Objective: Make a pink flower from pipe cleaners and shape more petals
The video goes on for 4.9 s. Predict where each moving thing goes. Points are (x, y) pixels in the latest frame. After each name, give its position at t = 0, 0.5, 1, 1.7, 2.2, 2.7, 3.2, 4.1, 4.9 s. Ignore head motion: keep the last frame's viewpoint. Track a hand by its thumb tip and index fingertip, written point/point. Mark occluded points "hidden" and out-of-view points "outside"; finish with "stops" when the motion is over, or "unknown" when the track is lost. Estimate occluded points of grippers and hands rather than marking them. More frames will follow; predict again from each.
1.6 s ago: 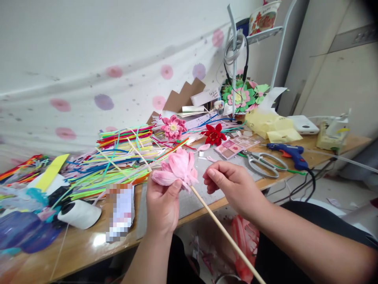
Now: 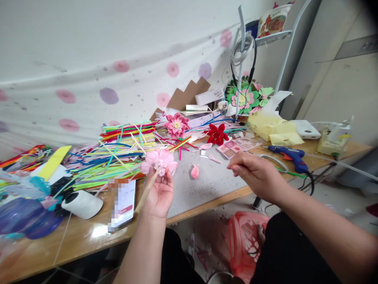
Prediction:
pink pipe-cleaner flower on a wooden stick: (159, 163) (171, 162) (189, 163) (187, 168) (189, 168) (208, 186) (212, 187) hidden (183, 188)
left hand: (155, 170)/(155, 167) (168, 167)/(168, 166) (194, 172)/(185, 164) (192, 174)/(188, 171) (193, 175)/(191, 171) (217, 196)/(210, 165) (225, 198)/(219, 173) unknown
right hand: (234, 167)/(231, 171) (222, 185)/(218, 188) (203, 186)/(201, 169) (201, 184)/(193, 179) (203, 178)/(197, 173) (212, 183)/(208, 178) (212, 183)/(210, 181) (209, 186)/(212, 169) (214, 170)/(213, 170)

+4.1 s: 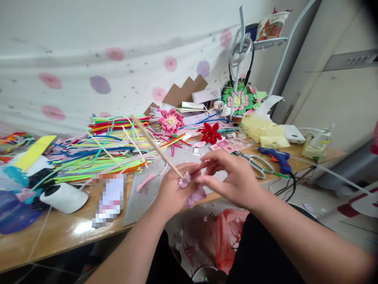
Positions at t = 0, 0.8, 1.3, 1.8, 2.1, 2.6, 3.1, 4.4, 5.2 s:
pink pipe-cleaner flower on a wooden stick: hidden (172, 183) (162, 184) (182, 179) (175, 174) (205, 193) (200, 196) (201, 196) (155, 192)
right hand: (198, 181)/(202, 165) (204, 167)/(203, 167) (205, 170)/(213, 178) (179, 225)/(173, 196) (211, 195)/(208, 207) (208, 179)/(207, 186) (208, 183)/(204, 189) (203, 183)/(199, 181) (267, 172)/(266, 167)

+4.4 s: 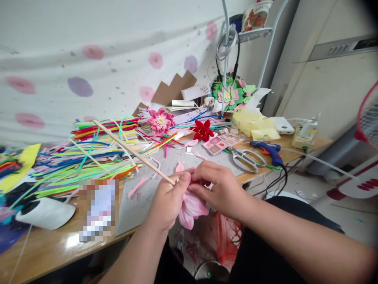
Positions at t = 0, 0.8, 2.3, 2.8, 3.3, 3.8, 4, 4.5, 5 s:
pink pipe-cleaner flower on a wooden stick: (191, 201) (143, 201) (158, 202) (158, 202) (158, 202) (156, 204) stops
left hand: (191, 174)/(198, 180) (144, 178)/(145, 189) (162, 179)/(160, 191) (162, 177)/(160, 191) (162, 177)/(160, 190) (160, 178)/(158, 191) (160, 177)/(158, 191) (160, 178)/(158, 191) (162, 180)/(159, 193)
right hand: (192, 187)/(187, 185) (257, 169)/(256, 163) (235, 173)/(236, 167) (238, 171)/(241, 165) (238, 167)/(241, 166) (236, 173)/(241, 168) (242, 169)/(247, 167) (251, 171)/(259, 166) (235, 169)/(240, 168)

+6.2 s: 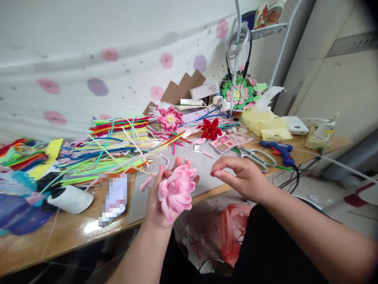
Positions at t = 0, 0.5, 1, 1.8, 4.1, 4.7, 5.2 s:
pink pipe-cleaner flower on a wooden stick: (177, 190) (168, 193) (167, 188) (204, 177) hidden (215, 200) (224, 198)
left hand: (164, 166)/(169, 170) (150, 167)/(163, 158) (150, 165)/(160, 175) (201, 193)/(189, 141) (192, 174)/(179, 142) (219, 194)/(220, 179) (223, 189)/(227, 177)
right hand: (215, 174)/(214, 176) (193, 198)/(188, 166) (223, 190)/(214, 190) (203, 189)/(203, 153) unknown

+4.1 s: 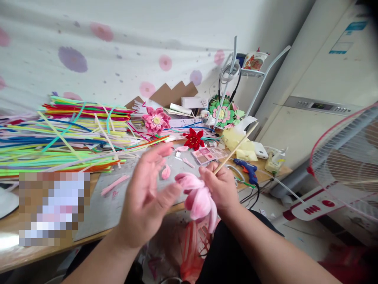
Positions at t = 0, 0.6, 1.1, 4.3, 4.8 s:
pink pipe-cleaner flower on a wooden stick: hidden (197, 212) (206, 210) hidden (184, 188)
left hand: (184, 183)/(173, 148) (201, 205)/(202, 190) (205, 201)/(210, 188) unknown

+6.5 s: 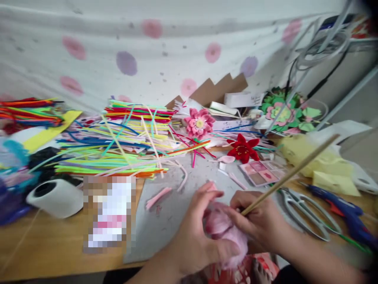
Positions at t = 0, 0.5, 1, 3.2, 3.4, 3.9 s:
pink pipe-cleaner flower on a wooden stick: (227, 232) (233, 237) (221, 244) (250, 190) (246, 194) (244, 200)
left hand: (244, 263)/(226, 197) (243, 228)/(243, 213) (227, 246)/(228, 238) (243, 204)/(217, 163) (238, 184)/(226, 157) (225, 181)/(227, 163)
right hand: (225, 209)/(231, 219) (215, 207)/(221, 213) (204, 240)/(207, 228) (261, 174)/(248, 163) (271, 177)/(243, 157) (269, 204)/(247, 165)

